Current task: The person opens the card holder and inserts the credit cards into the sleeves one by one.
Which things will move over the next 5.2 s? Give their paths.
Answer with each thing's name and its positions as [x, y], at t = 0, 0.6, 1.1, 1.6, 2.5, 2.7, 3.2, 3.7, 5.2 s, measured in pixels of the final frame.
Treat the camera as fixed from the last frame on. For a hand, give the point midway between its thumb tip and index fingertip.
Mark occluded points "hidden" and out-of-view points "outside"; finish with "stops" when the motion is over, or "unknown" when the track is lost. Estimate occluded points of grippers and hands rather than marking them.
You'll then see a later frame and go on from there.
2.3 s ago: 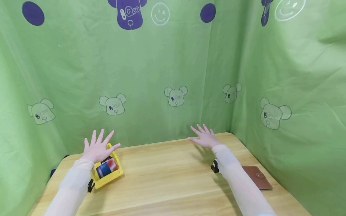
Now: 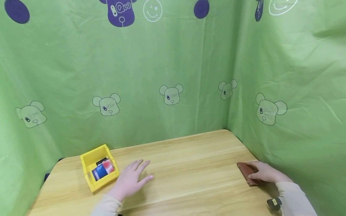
brown leather card holder: [251, 173] [231, 171] [209, 168] [189, 166] [171, 167] stops
left hand: [160, 166] [171, 168] [173, 164] [173, 161] [172, 166] [173, 166] [173, 166] stops
right hand: [253, 168] [235, 167] [213, 164] [194, 162] [177, 163] [180, 162] [182, 164] [183, 163] [195, 156]

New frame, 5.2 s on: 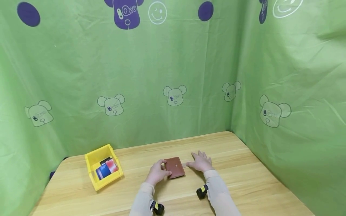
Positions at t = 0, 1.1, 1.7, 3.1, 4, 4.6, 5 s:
brown leather card holder: [175, 168] [175, 169] [170, 168] [165, 170] stops
blue credit card: [103, 172] [103, 172] [103, 172] [103, 172] [103, 172] [103, 172] [108, 165]
left hand: [178, 165] [190, 161] [168, 164] [161, 170] [125, 147] [114, 153] [111, 153]

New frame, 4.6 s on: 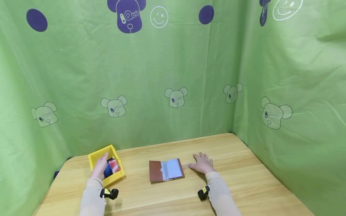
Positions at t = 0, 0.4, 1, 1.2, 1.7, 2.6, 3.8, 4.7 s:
blue credit card: [108, 171] [110, 165] [112, 165] [112, 165] [113, 164] [107, 155] [153, 156] [167, 163]
left hand: [116, 153] [114, 154] [113, 154] [113, 153] [116, 158] [109, 153] [155, 154] [170, 164]

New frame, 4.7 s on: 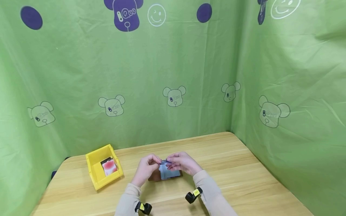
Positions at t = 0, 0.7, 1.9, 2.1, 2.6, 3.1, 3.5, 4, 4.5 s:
blue credit card: [165, 163] [165, 158] [155, 158] [152, 159] [150, 165] [153, 167] [157, 167] [159, 168] [163, 169]
left hand: [169, 163] [160, 151] [158, 156] [156, 157] [155, 162] [158, 164] [162, 164] [163, 166] [166, 166]
right hand: [175, 159] [176, 153] [187, 144] [192, 144] [196, 155] [196, 158] stops

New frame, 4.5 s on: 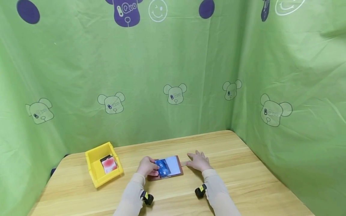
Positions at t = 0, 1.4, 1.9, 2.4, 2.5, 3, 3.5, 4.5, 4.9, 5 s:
blue credit card: [163, 167] [171, 166] [171, 165] [169, 165] [169, 165] [164, 163] [158, 167] [155, 170] stops
left hand: [166, 164] [177, 167] [181, 173] [178, 171] [178, 170] [176, 167] [165, 168] [147, 157] [117, 145] [114, 146]

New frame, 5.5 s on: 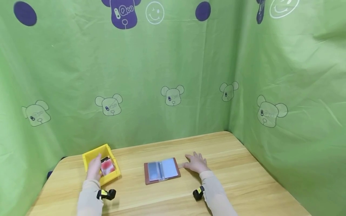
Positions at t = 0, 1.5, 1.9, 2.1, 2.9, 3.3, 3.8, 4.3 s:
pink and white credit card: [108, 167] [108, 164] [108, 164] [108, 163] [106, 150] [129, 147] [154, 158] [156, 158]
left hand: [108, 154] [109, 154] [113, 159] [112, 160] [110, 149] [133, 147] [158, 155] [160, 156]

